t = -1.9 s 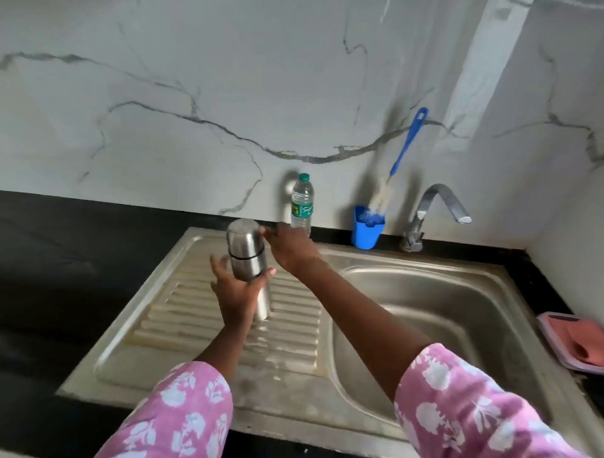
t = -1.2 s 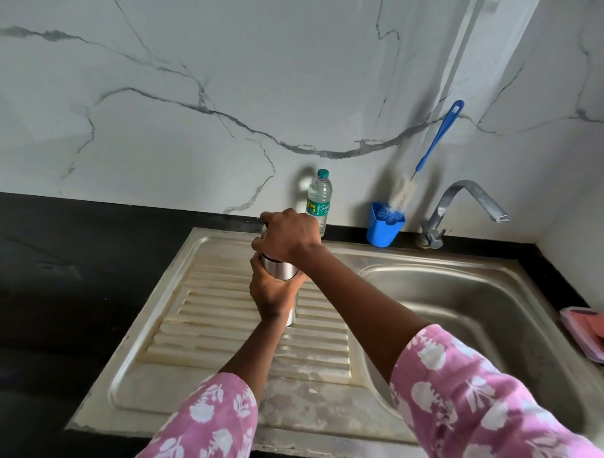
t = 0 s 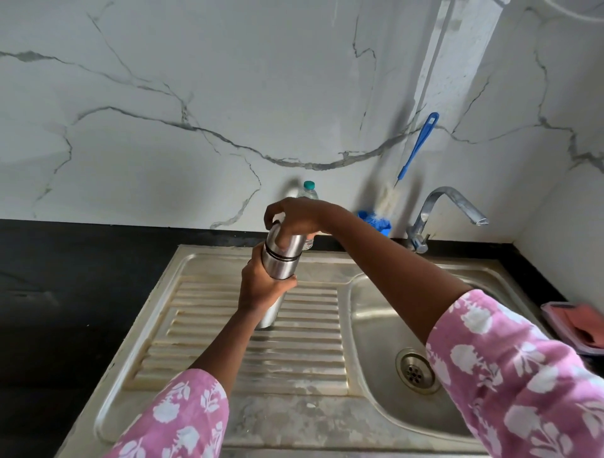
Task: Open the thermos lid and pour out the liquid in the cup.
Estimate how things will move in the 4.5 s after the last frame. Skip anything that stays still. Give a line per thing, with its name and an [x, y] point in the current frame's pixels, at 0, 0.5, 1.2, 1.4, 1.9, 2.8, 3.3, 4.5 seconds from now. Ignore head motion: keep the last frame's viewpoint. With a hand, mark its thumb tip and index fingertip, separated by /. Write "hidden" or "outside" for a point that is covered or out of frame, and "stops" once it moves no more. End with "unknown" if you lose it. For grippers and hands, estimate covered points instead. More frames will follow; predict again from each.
stainless steel thermos body: [275, 286] [264, 290] [257, 303] [258, 306] [270, 299] [271, 299] [267, 297] [241, 293]
steel cup-shaped thermos lid: [285, 238] [326, 254] [318, 357] [321, 352] stops
black thermos stopper: hidden [278, 239] [269, 249] [272, 251] [280, 248] [296, 240] [297, 248] [299, 246]
left hand: [294, 279]/[273, 249] [286, 284]/[266, 252] [279, 296]/[255, 262] [280, 299]/[255, 263] [300, 284]/[270, 252] [295, 295]/[285, 259] [292, 292]/[279, 255] [264, 295]/[253, 261]
right hand: [280, 244]/[268, 229] [340, 267]/[313, 252] [327, 371]/[303, 354] [315, 310]/[305, 298] [276, 224]/[291, 230] [304, 264]/[282, 249] [275, 242]/[293, 243] [314, 266]/[299, 235]

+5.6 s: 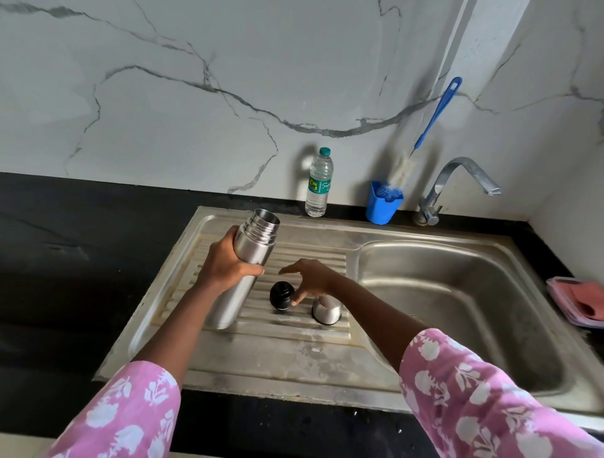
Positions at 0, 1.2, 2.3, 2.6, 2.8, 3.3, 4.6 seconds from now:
stainless steel thermos body: [242, 271] [406, 368] [404, 361] stops
left hand: [263, 272]/[252, 241] [444, 362]/[409, 325] [439, 357]/[407, 336] [434, 357]/[405, 337] [437, 361]/[406, 340] [434, 356]/[404, 338] [432, 355]/[402, 338]
right hand: [293, 304]/[280, 272] [483, 343]/[480, 333] [486, 342]/[484, 345] [479, 348]/[481, 358] stops

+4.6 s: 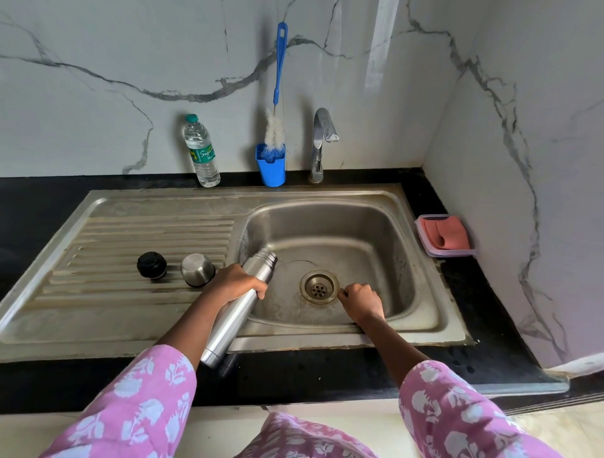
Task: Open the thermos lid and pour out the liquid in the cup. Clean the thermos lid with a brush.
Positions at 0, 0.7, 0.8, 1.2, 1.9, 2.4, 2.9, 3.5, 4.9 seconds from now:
stainless steel thermos body: [239, 307] [241, 306] [241, 306] [243, 305] [241, 294] [233, 279] [247, 266] [271, 250] [91, 172]
left hand: [265, 299]/[250, 288] [267, 301]/[251, 292] [267, 301]/[252, 292] [268, 297]/[254, 288] [271, 300]/[257, 289] [265, 298]/[261, 279] [268, 288]/[277, 258] [295, 269]/[300, 234] [119, 185]/[70, 150]
right hand: [342, 289]/[348, 299] [344, 289]/[348, 299] [344, 289]/[348, 298] [343, 288]/[348, 298] [345, 287]/[349, 296] [344, 286]/[349, 297] [328, 286]/[335, 275] [306, 291]/[316, 257] [112, 225]/[133, 199]

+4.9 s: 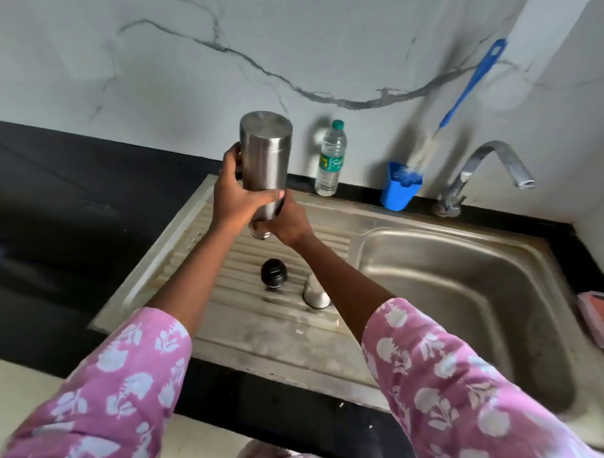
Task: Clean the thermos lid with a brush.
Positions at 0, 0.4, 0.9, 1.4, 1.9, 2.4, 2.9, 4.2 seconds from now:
stainless steel thermos body: [263, 176] [229, 208] [227, 219] [228, 218] [226, 220] [226, 221] [219, 222] [219, 222]
left hand: [282, 193]/[242, 147] [244, 221]/[203, 181] [243, 232]/[200, 196] [245, 231]/[205, 203] [246, 234]/[203, 205] [248, 239]/[205, 209] [242, 234]/[209, 218] [411, 190]/[387, 174]
right hand: [254, 228]/[274, 203] [222, 257]/[238, 227] [225, 267]/[238, 236] [228, 267]/[239, 235] [230, 268]/[239, 235] [232, 268]/[242, 229] [253, 255]/[258, 225] [482, 124]/[476, 129]

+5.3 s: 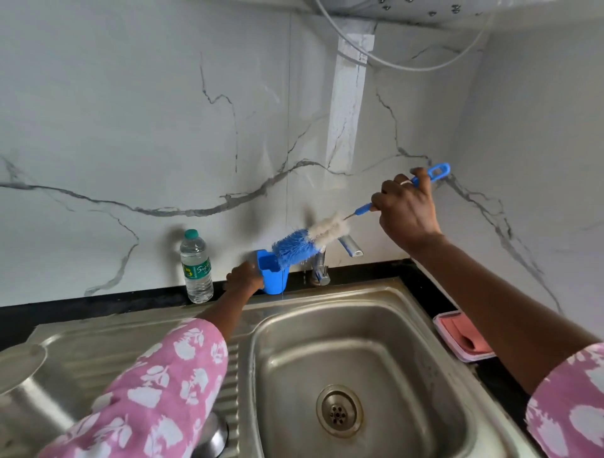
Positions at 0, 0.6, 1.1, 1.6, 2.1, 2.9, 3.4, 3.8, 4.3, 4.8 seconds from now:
steel cup-shaped thermos lid: [210, 435] [210, 435] [227, 404] [243, 375] [268, 349] [262, 347] [270, 343] [274, 342] [277, 331] [280, 335]
blue and white bottle brush: [359, 212] [412, 293] [435, 317] [447, 332] [428, 339] [396, 353] [409, 344] [417, 355] [425, 347] [417, 337]
left hand: [262, 290]/[252, 273] [240, 415]/[203, 383] [211, 444]/[205, 422] [263, 412]/[244, 371] [294, 382]/[281, 337] [273, 376]/[279, 331] [286, 371]/[285, 325] [287, 371]/[291, 327] [296, 359]/[293, 314] [298, 364]/[296, 321]
right hand: [398, 207]/[385, 207] [432, 273]/[428, 277] [445, 298]/[442, 302] [460, 318]/[458, 322] [437, 312]/[435, 321] [407, 335]/[403, 328] [412, 330]/[414, 330] [408, 346]/[416, 355] [407, 334]/[417, 350] [405, 329]/[407, 333]

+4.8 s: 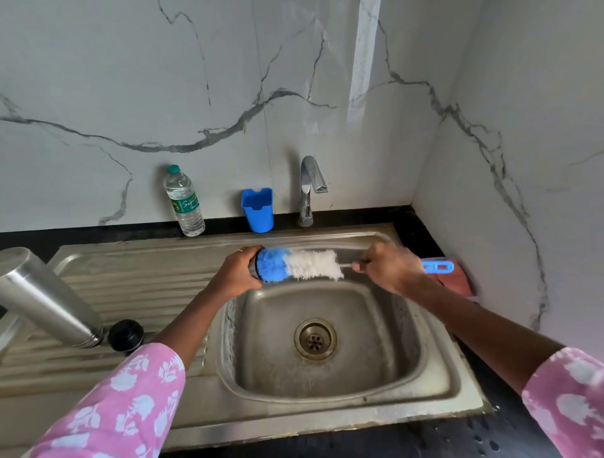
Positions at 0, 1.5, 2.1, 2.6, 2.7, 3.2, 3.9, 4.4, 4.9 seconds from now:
steel cup-shaped thermos lid: [254, 265] [250, 272] [254, 271] [255, 276] [255, 270] [259, 282] [263, 281] [260, 275] [257, 273]
blue and white bottle brush: [351, 266] [348, 271] [345, 309] [357, 283] [352, 303] [358, 281] [364, 281] [361, 285] [356, 285]
left hand: [259, 288]/[262, 252] [254, 294]/[261, 256] [256, 295]/[263, 257] [261, 299]/[267, 260] [260, 294]/[266, 256] [260, 304]/[273, 266] [267, 305]/[275, 266] [262, 296]/[272, 258] [257, 294]/[270, 257]
right hand: [358, 263]/[363, 269] [355, 267]/[360, 265] [347, 307]/[352, 321] [365, 279]/[358, 287] [355, 303]/[357, 314] [368, 277]/[367, 279] [371, 277]/[367, 276] [373, 288]/[372, 280] [369, 284]/[368, 278]

